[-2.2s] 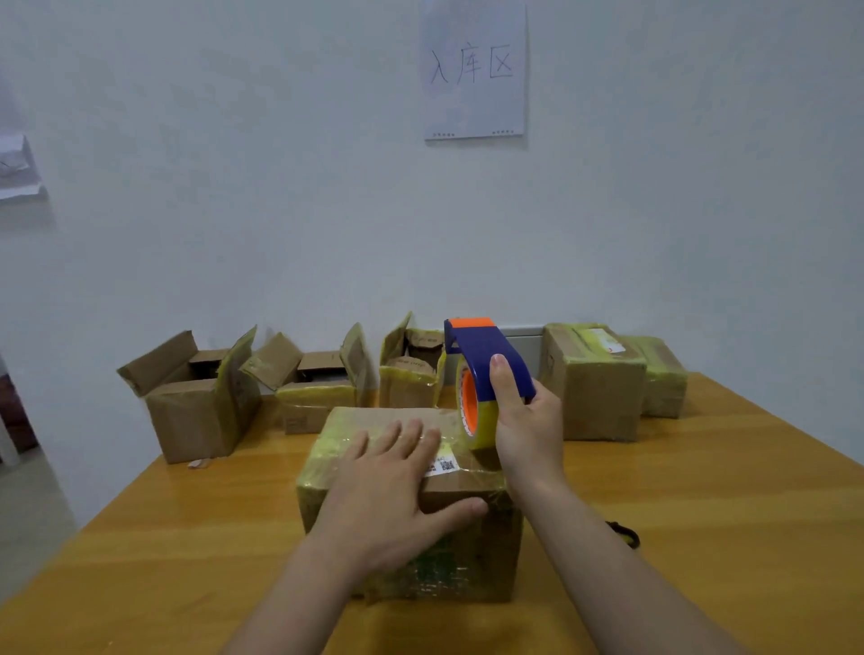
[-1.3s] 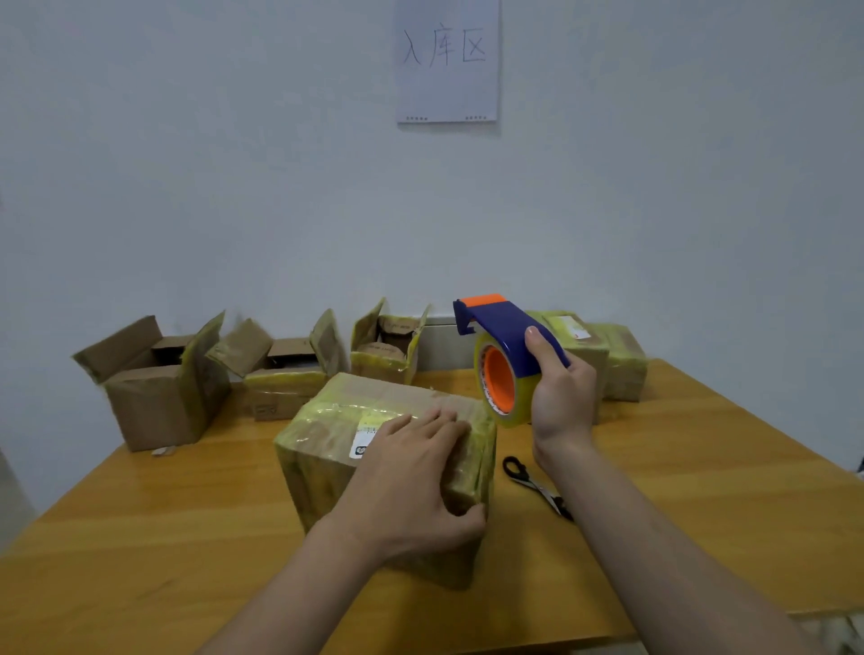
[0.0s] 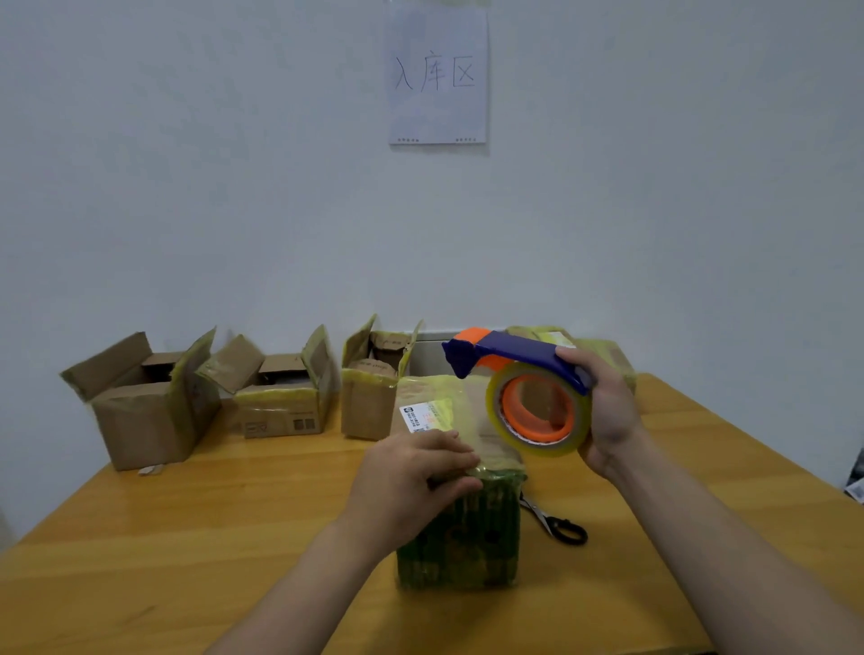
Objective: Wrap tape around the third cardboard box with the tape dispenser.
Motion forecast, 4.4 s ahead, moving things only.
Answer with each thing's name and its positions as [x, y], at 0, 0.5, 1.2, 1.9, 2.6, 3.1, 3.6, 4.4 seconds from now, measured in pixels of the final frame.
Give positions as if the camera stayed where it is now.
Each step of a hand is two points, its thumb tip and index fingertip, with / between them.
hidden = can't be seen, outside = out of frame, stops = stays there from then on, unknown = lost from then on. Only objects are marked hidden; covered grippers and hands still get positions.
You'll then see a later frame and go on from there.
blue and orange tape dispenser: [524, 386] [509, 379] [510, 378] [512, 402] [511, 410] [552, 411] [556, 423] [540, 425]
left hand: [481, 478]/[479, 456] [413, 340]/[441, 356] [421, 376]/[434, 382] [428, 415]/[443, 409] [420, 412]/[425, 411] [394, 422]/[397, 424] [395, 440]/[393, 445] [391, 454]/[386, 459]
right hand: [556, 349]/[533, 357] [545, 351]/[516, 357] [547, 350]/[516, 358] [540, 367]/[522, 376] [530, 371]/[516, 391] [566, 370]/[582, 401] [548, 383]/[551, 404] [511, 378]/[533, 402]

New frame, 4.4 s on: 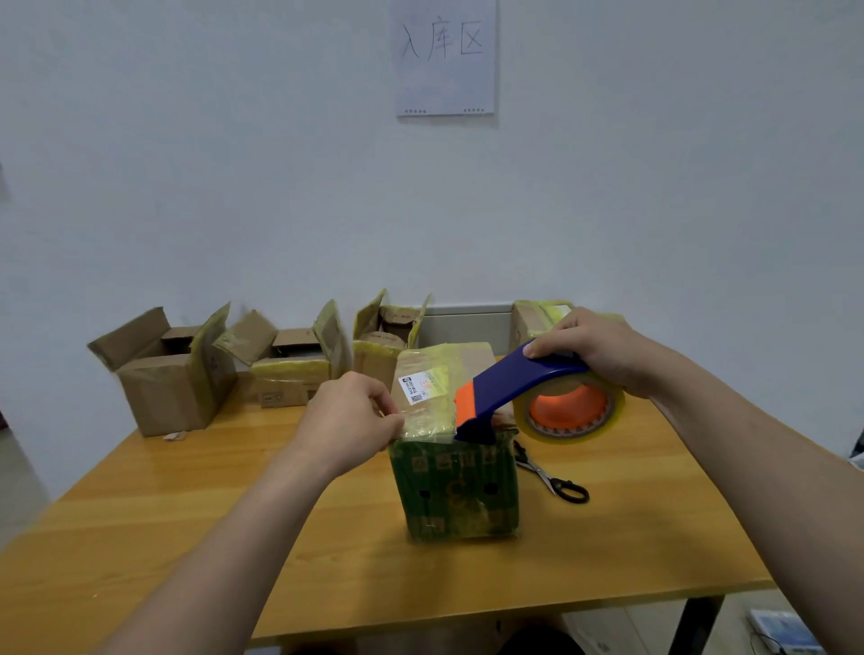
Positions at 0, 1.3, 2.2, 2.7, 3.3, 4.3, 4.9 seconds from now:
taped cardboard box with green print: [455, 444] [446, 443] [403, 442] stops
blue and orange tape dispenser: [544, 388] [532, 399] [489, 410] [546, 407] [545, 413] [540, 400] [521, 431]
left hand: [402, 415]/[398, 420] [414, 428]/[432, 399] [389, 398]/[401, 372] [395, 400]/[405, 378] [447, 397]/[442, 370] [461, 407]/[446, 373] [474, 407]/[441, 382]
right hand: [517, 343]/[538, 366] [525, 357]/[547, 380] [495, 371]/[515, 401] [544, 376]/[571, 402] [542, 380]/[561, 411] [500, 369]/[532, 383] [488, 413]/[523, 419]

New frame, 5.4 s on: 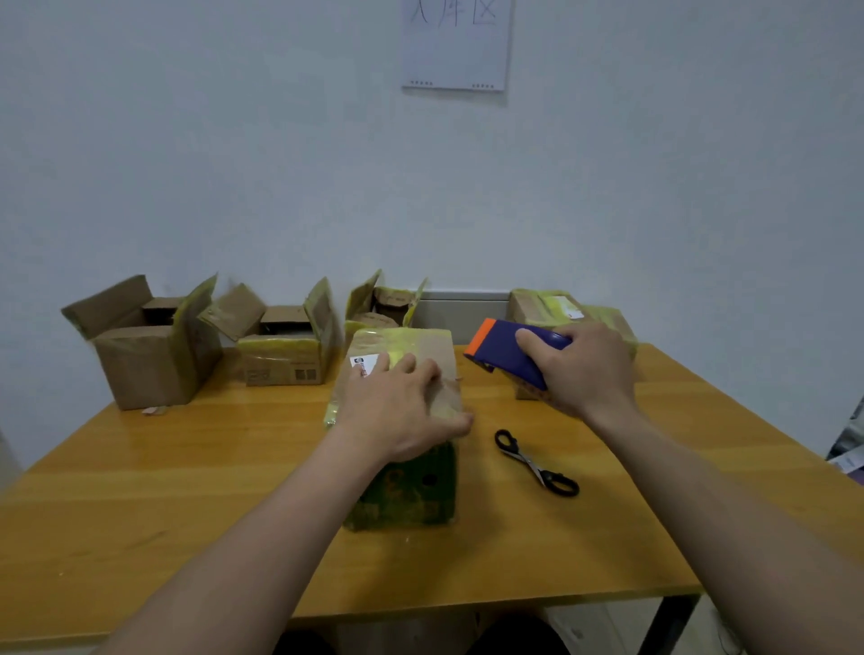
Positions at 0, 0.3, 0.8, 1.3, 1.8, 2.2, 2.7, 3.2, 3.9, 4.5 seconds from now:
blue and orange tape dispenser: [522, 357] [520, 349] [507, 345] [487, 342] [468, 335] [427, 329] [419, 335] [434, 333] stops
left hand: [475, 414]/[436, 373] [470, 420]/[430, 382] [468, 419]/[431, 376] [452, 423]/[463, 400] [413, 426]/[420, 397] [405, 419]/[411, 397] [370, 425]/[368, 410] [356, 425]/[365, 409] [347, 422]/[354, 408] [406, 427]/[412, 406]
right hand: [522, 328]/[546, 372] [520, 322]/[534, 362] [516, 319]/[521, 359] [500, 314]/[497, 343] [486, 307]/[480, 342] [453, 301]/[440, 334] [437, 304]/[431, 331] [454, 303]/[443, 326] [454, 308]/[442, 339] [462, 311]/[445, 339]

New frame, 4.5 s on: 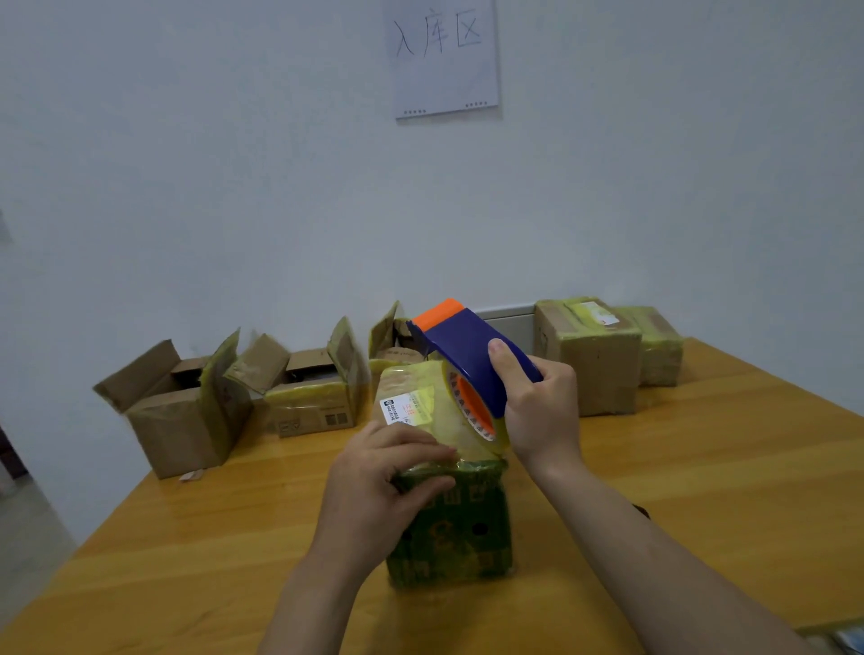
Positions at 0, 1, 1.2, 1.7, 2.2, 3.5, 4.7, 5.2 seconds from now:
taped cardboard box with green print: [444, 475] [454, 476] [452, 474] [442, 469] [446, 499] [482, 478] stops
blue and orange tape dispenser: [471, 367] [492, 371] [516, 358] [530, 365] [548, 333] [541, 369] [532, 364] [532, 377]
left hand: [449, 474]/[452, 449] [494, 466]/[453, 466] [500, 459]/[453, 466] [521, 454]/[474, 424] [351, 470]/[393, 439] [493, 460]/[492, 429] [424, 346]/[462, 335] [429, 386]/[447, 382]
right hand: [492, 341]/[478, 373] [525, 353]/[496, 353] [553, 344]/[523, 346] [560, 343]/[532, 357] [581, 301]/[556, 325] [568, 321]/[549, 356] [564, 315]/[547, 349] [561, 320]/[538, 359]

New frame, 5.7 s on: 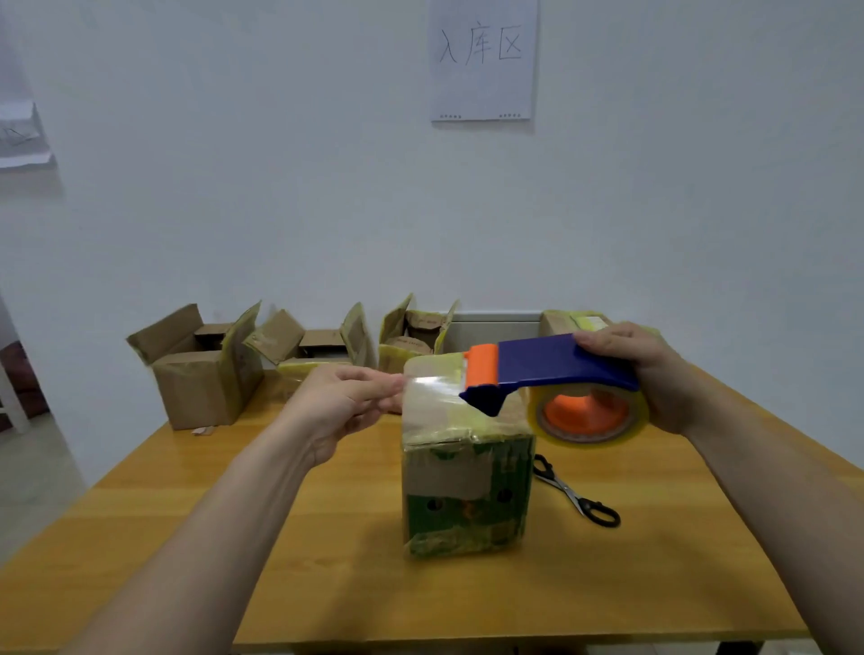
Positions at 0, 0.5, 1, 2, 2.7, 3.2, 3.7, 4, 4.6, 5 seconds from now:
taped cardboard box with green print: [467, 455] [467, 455] [467, 455] [466, 456] [469, 457] [468, 457] [469, 457] [468, 456] [466, 458] [441, 455]
blue and orange tape dispenser: [562, 388] [575, 402] [564, 399] [565, 404] [621, 416] [634, 423] [631, 414] [606, 460] [587, 380] [519, 357]
left hand: [412, 386]/[408, 394] [420, 424]/[413, 427] [417, 426]/[413, 431] [457, 395]/[458, 377] [469, 403]/[466, 380] [505, 409]/[506, 384] [520, 417]/[509, 387] [530, 418]/[507, 390] [517, 410]/[509, 389] [455, 400]/[401, 380]
right hand: [568, 338]/[564, 373] [571, 357]/[573, 386] [546, 356]/[559, 386] [546, 361]/[559, 391] [609, 373]/[626, 401] [629, 383]/[653, 413] [596, 378]/[621, 399] [566, 435]/[603, 454] [581, 338]/[609, 378] [538, 313]/[528, 342]

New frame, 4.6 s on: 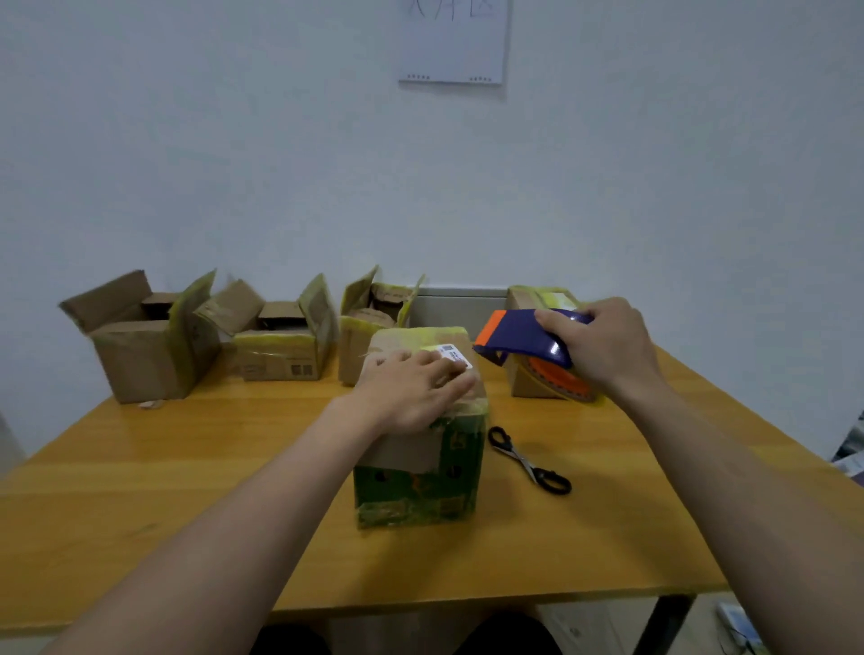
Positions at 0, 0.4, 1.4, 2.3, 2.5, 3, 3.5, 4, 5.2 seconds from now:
taped cardboard box with green print: [420, 428] [396, 426] [424, 448] [425, 448] [423, 447] stops
blue and orange tape dispenser: [540, 350] [474, 326] [417, 326] [417, 327] [417, 328] [419, 327] [420, 327] [421, 326] [435, 319]
left hand: [471, 379]/[466, 360] [409, 369]/[358, 351] [321, 348]/[352, 376] [347, 364]/[382, 400] [385, 398]/[384, 407] [398, 455]/[385, 429] [385, 452]/[379, 448] [351, 365]/[325, 369] [398, 486]/[358, 379]
right hand: [536, 308]/[562, 348] [494, 281]/[483, 311] [451, 299]/[426, 319] [449, 300]/[427, 315] [449, 299]/[429, 312] [451, 300]/[427, 315] [453, 300]/[430, 311] [453, 301]/[431, 313] [470, 297]/[442, 323]

